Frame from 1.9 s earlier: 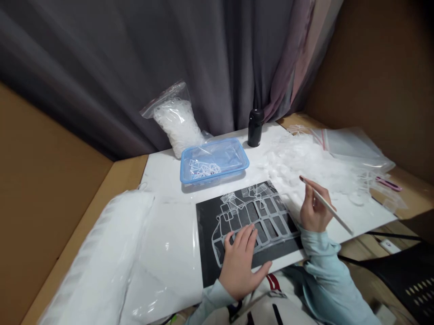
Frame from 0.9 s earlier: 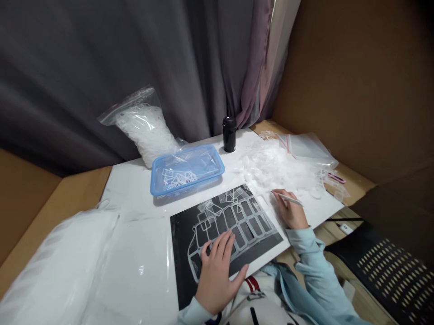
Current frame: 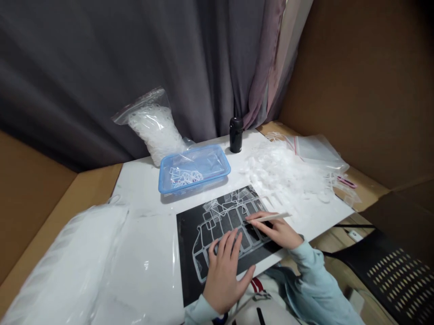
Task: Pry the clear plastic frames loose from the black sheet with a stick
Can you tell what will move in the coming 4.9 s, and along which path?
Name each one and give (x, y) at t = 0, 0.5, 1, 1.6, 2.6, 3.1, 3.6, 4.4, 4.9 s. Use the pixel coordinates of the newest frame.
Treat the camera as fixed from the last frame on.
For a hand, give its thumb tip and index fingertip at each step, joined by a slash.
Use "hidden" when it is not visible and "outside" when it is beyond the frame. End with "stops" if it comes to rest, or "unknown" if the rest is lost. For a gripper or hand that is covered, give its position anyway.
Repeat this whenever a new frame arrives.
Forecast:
thin white prying stick: (269, 218) (266, 225) (265, 228) (265, 232) (265, 212) (275, 215) (276, 228) (322, 210) (273, 203)
left hand: (252, 263)/(244, 234) (254, 261)/(249, 232) (253, 261)/(248, 232) (252, 261)/(248, 233) (253, 262)/(248, 233) (268, 258)/(261, 228) (265, 255)/(259, 229) stops
right hand: (254, 221)/(248, 220) (253, 226)/(246, 224) (252, 229)/(244, 226) (251, 229)/(243, 226) (250, 213)/(243, 210) (261, 218)/(255, 218) (261, 226)/(252, 224) (307, 191)/(304, 185) (255, 201)/(248, 196)

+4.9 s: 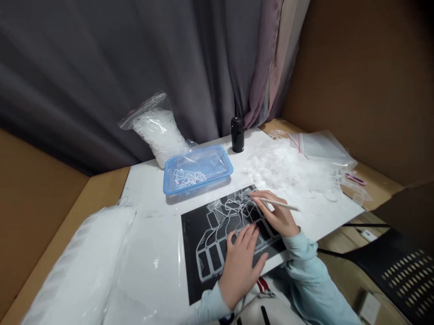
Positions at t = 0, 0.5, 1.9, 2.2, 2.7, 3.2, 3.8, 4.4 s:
thin white prying stick: (275, 203) (287, 214) (279, 235) (279, 225) (280, 228) (280, 225) (281, 221) (277, 233)
right hand: (257, 201)/(250, 196) (272, 218)/(265, 216) (266, 228)/(256, 220) (266, 224)/(258, 221) (267, 227)/(258, 223) (265, 225)/(260, 221) (264, 221)/(261, 223) (263, 230)/(257, 224)

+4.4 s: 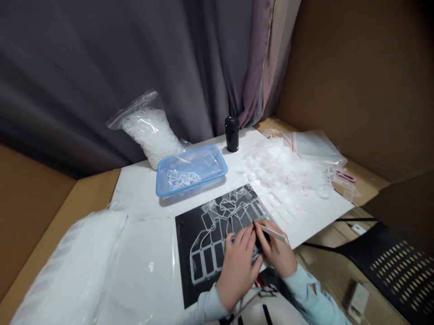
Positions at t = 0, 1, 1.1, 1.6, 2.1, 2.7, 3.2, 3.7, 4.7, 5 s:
thin white prying stick: (272, 232) (273, 236) (283, 231) (286, 206) (284, 217) (285, 222) (281, 232) (314, 207) (286, 220) (283, 226)
right hand: (258, 230)/(252, 224) (263, 228)/(253, 219) (269, 222)/(259, 209) (267, 197)/(261, 191) (269, 219)/(263, 218) (270, 222)/(262, 217) (268, 226)/(259, 224) (297, 196)/(292, 188) (271, 224)/(264, 223) (270, 228)/(262, 225)

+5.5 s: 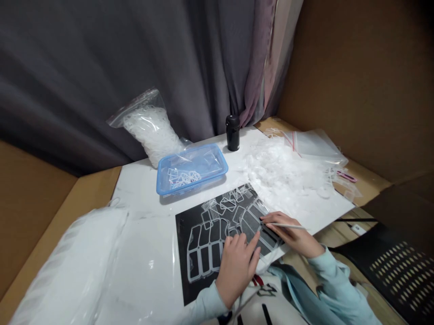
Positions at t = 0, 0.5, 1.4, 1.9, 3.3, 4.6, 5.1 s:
thin white prying stick: (283, 225) (292, 215) (280, 216) (280, 217) (289, 217) (268, 205) (228, 273)
lattice of clear plastic frames: (233, 234) (234, 234) (233, 233) (233, 233) (233, 233) (234, 236) (227, 242)
left hand: (257, 250)/(261, 232) (257, 250)/(260, 232) (257, 249)/(261, 232) (257, 249)/(261, 231) (249, 244)/(249, 246) (254, 255)/(265, 240) (196, 306)/(201, 289)
right hand: (269, 226)/(262, 224) (280, 209)/(269, 202) (267, 221)/(260, 220) (266, 221)/(261, 222) (274, 221)/(267, 218) (254, 207)/(248, 204) (207, 284)/(199, 285)

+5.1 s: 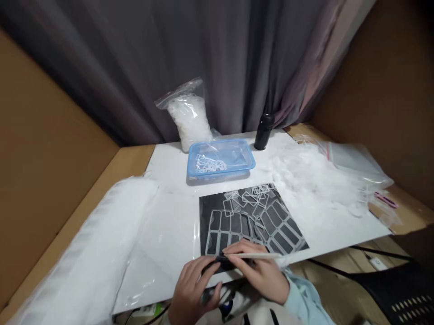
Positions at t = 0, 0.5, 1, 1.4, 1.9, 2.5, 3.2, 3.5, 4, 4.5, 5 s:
thin white prying stick: (253, 255) (236, 254) (237, 268) (234, 259) (233, 252) (239, 271) (271, 225) (255, 233) (248, 250) (249, 271) (276, 238)
lattice of clear plastic frames: (251, 229) (245, 233) (246, 233) (245, 233) (245, 233) (246, 233) (240, 238) (245, 235) (247, 234) (248, 234) (244, 238)
left hand: (216, 277)/(221, 265) (200, 281)/(213, 260) (200, 277)/(212, 263) (199, 278)/(213, 262) (197, 281)/(212, 262) (198, 280)/(212, 263) (198, 282)/(213, 261) (198, 282)/(212, 261) (209, 276)/(224, 261) (207, 276)/(222, 264) (206, 279)/(223, 262)
right hand: (232, 259)/(225, 259) (218, 259)/(210, 256) (215, 266)/(212, 263) (217, 262)/(209, 261) (218, 258)/(212, 259) (216, 267)/(211, 263) (252, 209)/(245, 200) (236, 234)/(230, 233) (232, 259)/(225, 259) (229, 266)/(223, 262) (255, 214)/(247, 205)

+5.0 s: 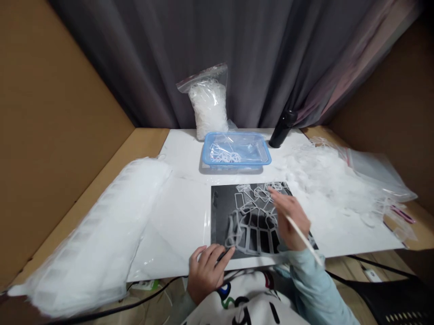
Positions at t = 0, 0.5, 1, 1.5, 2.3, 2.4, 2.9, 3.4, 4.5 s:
thin white prying stick: (299, 233) (278, 236) (268, 247) (269, 263) (319, 219) (333, 217) (279, 246) (279, 258) (334, 222)
left hand: (217, 262)/(234, 249) (228, 261)/(240, 250) (227, 258)/(239, 250) (225, 258)/(239, 249) (225, 258)/(239, 250) (225, 258)/(239, 250) (240, 261)/(248, 251) stops
right hand: (274, 207)/(270, 197) (259, 236)/(251, 234) (251, 251)/(244, 250) (248, 256)/(240, 252) (296, 201)/(291, 191) (304, 199)/(300, 190) (262, 247)/(255, 247) (260, 254)/(252, 252) (310, 199)/(307, 188)

